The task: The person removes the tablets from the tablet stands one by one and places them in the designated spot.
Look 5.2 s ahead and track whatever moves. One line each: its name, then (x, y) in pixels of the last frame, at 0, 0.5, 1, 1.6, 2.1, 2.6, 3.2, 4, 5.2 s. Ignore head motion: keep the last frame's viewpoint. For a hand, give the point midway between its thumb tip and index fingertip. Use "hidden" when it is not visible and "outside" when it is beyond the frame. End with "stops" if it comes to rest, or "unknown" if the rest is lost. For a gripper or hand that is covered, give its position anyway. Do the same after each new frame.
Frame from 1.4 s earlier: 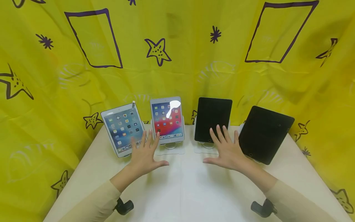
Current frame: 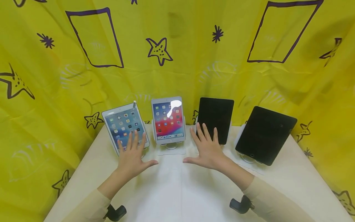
left hand: (153, 149) (146, 146) (139, 144) (126, 138) (123, 136) (119, 137) (119, 136) (116, 136) (117, 140)

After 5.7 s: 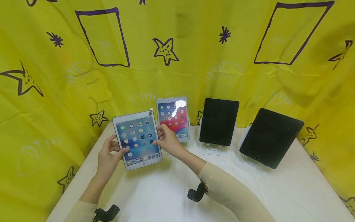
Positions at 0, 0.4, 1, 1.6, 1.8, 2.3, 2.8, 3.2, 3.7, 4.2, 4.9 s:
white tablet with blue screen: (137, 140) (143, 147) (150, 159) (155, 172) (156, 177) (154, 182) (149, 180) (145, 177) (142, 177) stops
left hand: (124, 143) (128, 147) (137, 156) (144, 167) (145, 171) (143, 176) (138, 176) (136, 174) (132, 173) (131, 173) (128, 171)
right hand: (157, 136) (162, 144) (169, 156) (175, 170) (175, 175) (172, 180) (167, 179) (163, 176) (160, 176) (160, 175) (159, 173)

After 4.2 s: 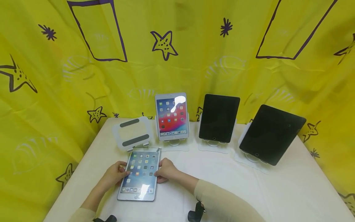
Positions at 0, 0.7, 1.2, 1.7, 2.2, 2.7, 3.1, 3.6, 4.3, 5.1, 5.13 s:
left hand: (130, 170) (127, 168) (134, 161) (143, 154) (151, 147) (157, 139) (162, 130) (161, 119) stops
right hand: (159, 172) (158, 171) (164, 163) (169, 153) (176, 142) (182, 133) (184, 126) (187, 115) stops

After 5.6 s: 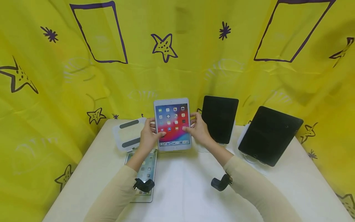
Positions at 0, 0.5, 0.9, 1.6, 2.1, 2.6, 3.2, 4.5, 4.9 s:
white tablet with red and blue screen: (172, 125) (174, 134) (176, 144) (179, 158) (179, 167) (177, 172) stops
left hand: (163, 125) (163, 133) (164, 143) (167, 156) (168, 164) (165, 169) (165, 169) (164, 163) (171, 158)
right hand: (189, 121) (192, 131) (193, 140) (195, 154) (196, 164) (193, 169) (192, 169) (195, 166) (202, 158)

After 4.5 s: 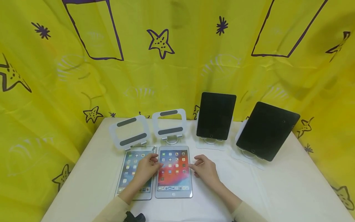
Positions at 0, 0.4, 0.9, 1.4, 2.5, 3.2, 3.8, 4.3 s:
left hand: (163, 161) (169, 155) (175, 150) (183, 142) (193, 122) (201, 115) (205, 112) (205, 114)
right hand: (194, 163) (200, 155) (210, 148) (219, 142) (228, 128) (230, 118) stops

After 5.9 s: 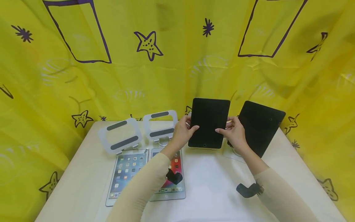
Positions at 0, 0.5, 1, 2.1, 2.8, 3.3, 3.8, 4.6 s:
black tablet: (209, 123) (210, 130) (208, 143) (205, 160) (204, 167) (204, 170) stops
left hand: (198, 123) (199, 129) (198, 140) (195, 159) (194, 166) (193, 171) (194, 170) (196, 160)
right hand: (224, 125) (226, 131) (225, 144) (221, 160) (220, 166) (218, 169) (218, 169) (221, 166)

